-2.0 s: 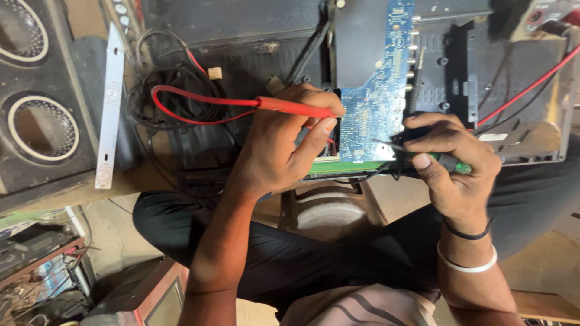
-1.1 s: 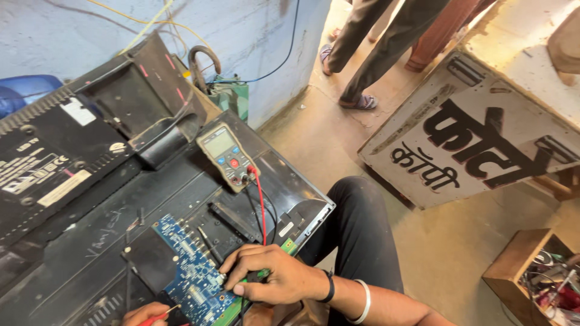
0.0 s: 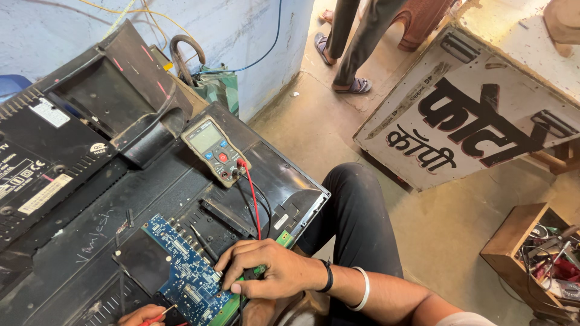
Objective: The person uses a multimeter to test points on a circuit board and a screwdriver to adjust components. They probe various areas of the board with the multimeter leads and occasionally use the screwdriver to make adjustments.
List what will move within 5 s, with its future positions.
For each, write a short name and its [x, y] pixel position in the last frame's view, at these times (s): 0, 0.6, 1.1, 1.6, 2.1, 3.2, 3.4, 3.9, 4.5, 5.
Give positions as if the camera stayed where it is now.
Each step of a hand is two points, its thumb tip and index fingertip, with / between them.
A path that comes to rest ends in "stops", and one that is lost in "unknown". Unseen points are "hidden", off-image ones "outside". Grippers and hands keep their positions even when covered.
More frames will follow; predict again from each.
red multimeter probe: [154, 319] [152, 319] outside outside outside outside outside outside outside outside
green-handled screwdriver: [249, 273] [245, 273] [242, 273] [237, 271] [234, 268] [226, 275] [226, 275] [225, 272] [225, 274] [230, 276]
left hand: [174, 314]/[179, 293] [168, 309]/[170, 293] [166, 300]/[166, 291] [157, 317]/[159, 309] [152, 320]/[154, 311] [157, 318]/[157, 309] [158, 318]/[158, 311] [145, 321]/[141, 304] [149, 318]/[149, 301] [146, 321]/[144, 304]
right hand: [234, 289]/[226, 288] [233, 288]/[223, 283] [233, 287]/[226, 282] [230, 280]/[224, 272] [226, 278]/[221, 270] [224, 291]/[218, 270] [224, 291]/[218, 270] [223, 287]/[215, 270] [223, 288]/[215, 270] [226, 286]/[220, 276]

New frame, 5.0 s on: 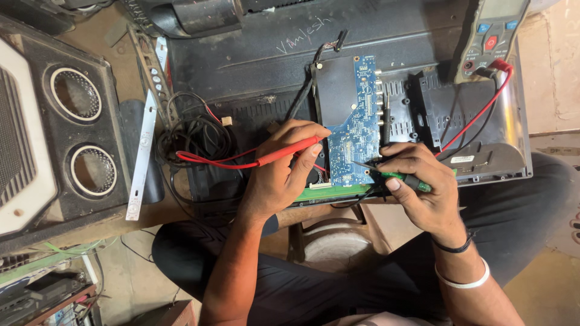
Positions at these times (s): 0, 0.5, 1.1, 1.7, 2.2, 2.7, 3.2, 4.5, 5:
green-handled screwdriver: [394, 176] [394, 178] [394, 179] [386, 189] [387, 192] [390, 188] [389, 187] stops

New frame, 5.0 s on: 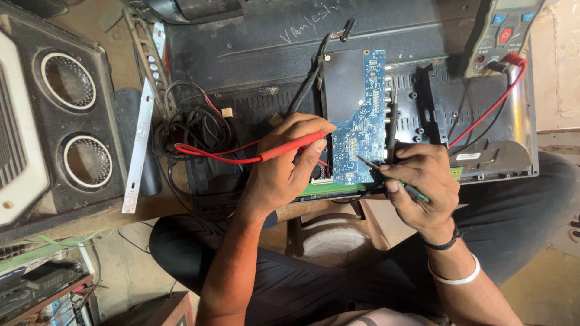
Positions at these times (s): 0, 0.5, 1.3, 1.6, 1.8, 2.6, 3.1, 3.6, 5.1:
red multimeter probe: [293, 145] [292, 146] [293, 145] [292, 145] [293, 146] [293, 145] [293, 146] [292, 146] [308, 169]
left hand: [323, 141]/[329, 126] [323, 142]/[329, 127] [324, 141]/[330, 126] [323, 141]/[330, 126] [324, 139]/[330, 126] [323, 140]/[330, 126] [325, 142]/[331, 127] [324, 142]/[330, 127] [337, 162]/[348, 145]

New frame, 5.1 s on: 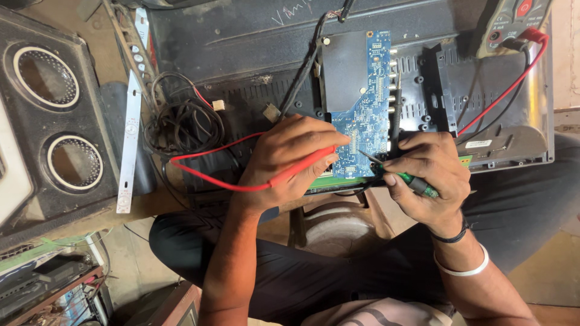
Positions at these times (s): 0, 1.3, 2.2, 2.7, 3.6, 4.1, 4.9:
red multimeter probe: [303, 166] [299, 157] stops
green-handled screwdriver: [400, 175] [413, 176] [429, 166] [432, 172] [438, 171] [436, 171] [429, 172]
right hand: [385, 171]/[393, 163] [397, 170]/[401, 165] [433, 169]/[435, 158] [438, 171]/[430, 163] [439, 164]/[433, 161] [435, 165]/[431, 162] [430, 167]/[427, 163]

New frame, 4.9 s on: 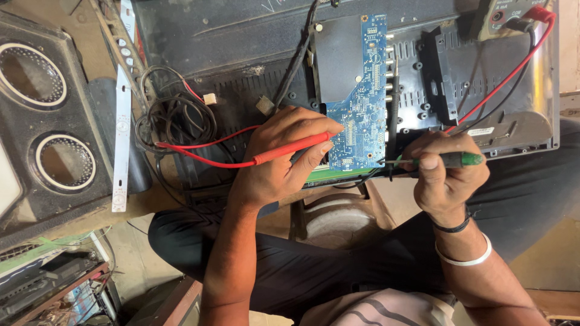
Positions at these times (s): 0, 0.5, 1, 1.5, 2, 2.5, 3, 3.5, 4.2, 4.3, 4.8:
red multimeter probe: [293, 148] [292, 148] [292, 145] [292, 147] [293, 145] [295, 144] [295, 145] [294, 144] [292, 143] [296, 143] [308, 138]
green-handled screwdriver: [430, 160] [433, 158] [424, 161] [437, 158] [432, 163] [431, 163] [415, 149] [409, 148] [422, 155] [422, 156] [442, 166]
left hand: [330, 143]/[336, 127] [330, 142]/[335, 127] [331, 141]/[336, 127] [332, 141]/[337, 127] [335, 139]/[341, 125] [336, 140]/[342, 126] [336, 141]/[341, 126] [335, 142]/[341, 127] [335, 142]/[340, 129] [335, 143]/[340, 130] [344, 144]/[349, 131]
right hand: [429, 156]/[428, 151] [432, 153]/[428, 150] [427, 155]/[425, 151] [434, 154]/[429, 151] [429, 155]/[425, 155] [429, 158]/[427, 154] [401, 144]/[411, 132] [398, 143]/[409, 133] [409, 152]/[416, 140] [409, 153]/[415, 141] [423, 161]/[427, 148]

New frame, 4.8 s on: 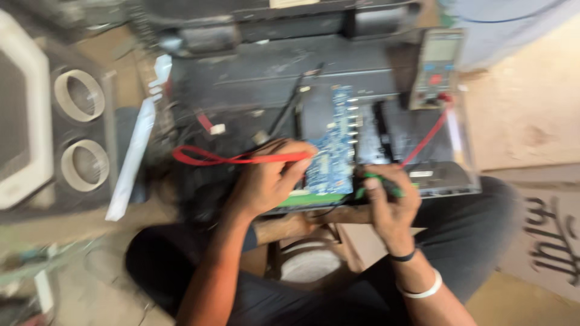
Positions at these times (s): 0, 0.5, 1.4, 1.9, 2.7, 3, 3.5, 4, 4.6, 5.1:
red multimeter probe: [279, 158] [266, 163] [255, 162] [267, 183] [259, 183] [250, 185] [245, 188] [247, 179] [248, 183] [243, 182]
green-handled screwdriver: [381, 182] [370, 182] [361, 191] [351, 184] [360, 204] [369, 202] [399, 215] [393, 236] [360, 136] [358, 141]
left hand: [305, 161]/[309, 153] [285, 170]/[288, 166] [282, 151]/[298, 153] [293, 161]/[301, 155] [297, 157]/[301, 157] [291, 171]/[300, 171] [274, 180]/[284, 174] [273, 169]/[285, 163] [275, 171]/[287, 164] [270, 169]/[283, 162]
right hand: [367, 178]/[368, 169] [365, 184]/[365, 174] [352, 189]/[356, 180] [342, 183]/[348, 170] [352, 203]/[356, 189] [366, 201]/[383, 192] [398, 222]/[420, 223] [393, 240]/[400, 234] [357, 159]/[352, 135] outside

